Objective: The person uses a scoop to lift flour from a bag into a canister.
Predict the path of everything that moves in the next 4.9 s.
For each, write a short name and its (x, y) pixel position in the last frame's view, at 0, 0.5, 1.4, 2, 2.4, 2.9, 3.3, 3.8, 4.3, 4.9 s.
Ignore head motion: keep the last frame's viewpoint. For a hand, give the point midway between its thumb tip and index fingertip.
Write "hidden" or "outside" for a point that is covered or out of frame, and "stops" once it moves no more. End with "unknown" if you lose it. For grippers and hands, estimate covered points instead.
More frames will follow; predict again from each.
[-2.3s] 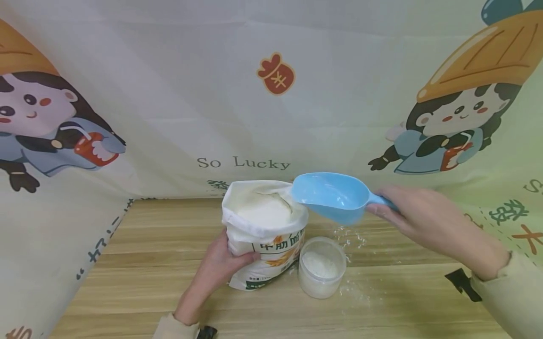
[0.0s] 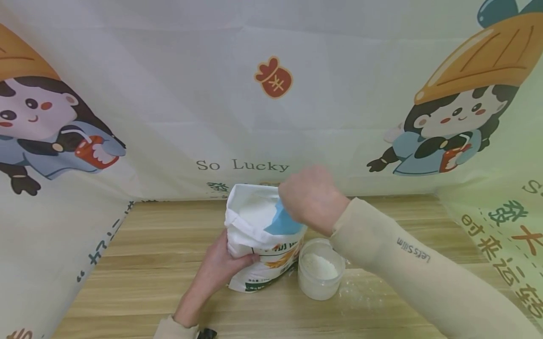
light blue plastic scoop: (283, 219) (277, 217) (271, 213) (269, 212) (269, 211) (269, 210) (269, 209) (272, 208) (278, 208) (291, 203)
right hand: (291, 201) (287, 205) (280, 213) (280, 215) (282, 216) (283, 217) (283, 217) (289, 216) (298, 216) (310, 213)

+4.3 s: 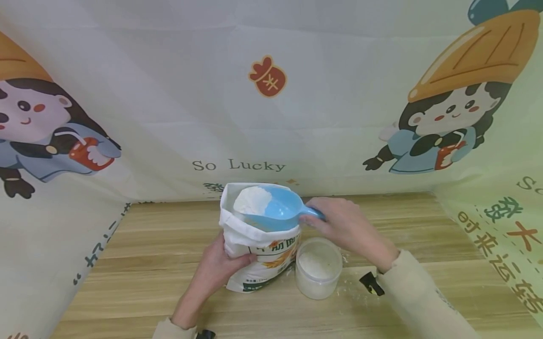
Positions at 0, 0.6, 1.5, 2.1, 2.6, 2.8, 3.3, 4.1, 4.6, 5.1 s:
light blue plastic scoop: (274, 207) (287, 202) (314, 202) (329, 207) (348, 219) (356, 226) (362, 242) (361, 256) (359, 250) (356, 248)
right hand: (294, 215) (307, 212) (331, 214) (345, 219) (363, 228) (369, 234) (375, 246) (375, 254) (376, 251) (367, 242)

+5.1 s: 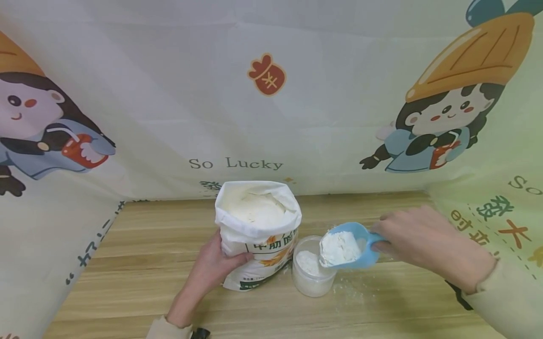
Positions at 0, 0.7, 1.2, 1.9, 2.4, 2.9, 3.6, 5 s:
light blue plastic scoop: (353, 246) (347, 245) (341, 243) (341, 242) (346, 211) (310, 204) (278, 209) (273, 218)
right hand: (364, 241) (358, 239) (362, 230) (355, 238) (362, 219) (337, 210) (302, 208) (296, 212)

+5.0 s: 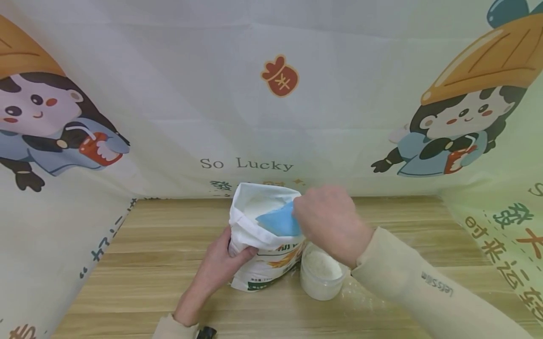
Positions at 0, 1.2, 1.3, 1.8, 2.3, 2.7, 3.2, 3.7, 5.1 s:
light blue plastic scoop: (283, 219) (270, 215) (270, 215) (269, 213) (268, 211) (270, 210) (270, 209) (276, 205) (319, 200)
right hand: (306, 214) (292, 211) (292, 211) (291, 212) (283, 215) (287, 215) (289, 213) (296, 212) (335, 212)

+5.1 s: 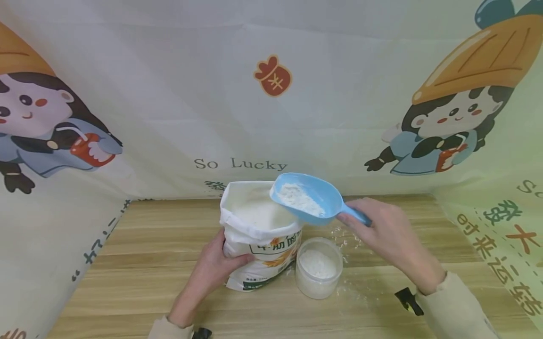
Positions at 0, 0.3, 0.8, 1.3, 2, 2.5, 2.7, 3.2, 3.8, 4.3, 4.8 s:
light blue plastic scoop: (313, 199) (328, 204) (351, 219) (358, 242) (356, 251) (355, 251) (354, 251) (353, 250) (344, 250) (346, 247) (358, 242)
right hand: (329, 210) (342, 218) (364, 230) (371, 244) (370, 249) (366, 248) (365, 249) (363, 245) (354, 237) (358, 240) (372, 239)

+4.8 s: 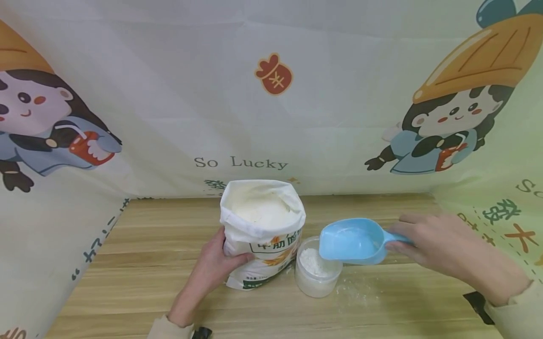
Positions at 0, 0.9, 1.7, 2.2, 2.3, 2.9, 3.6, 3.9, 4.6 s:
light blue plastic scoop: (358, 241) (322, 202) (292, 202) (286, 212) (285, 213) (283, 218) (277, 218) (272, 216) (267, 211)
right hand: (372, 238) (345, 208) (317, 205) (304, 211) (304, 212) (304, 206) (289, 203) (281, 205) (277, 212)

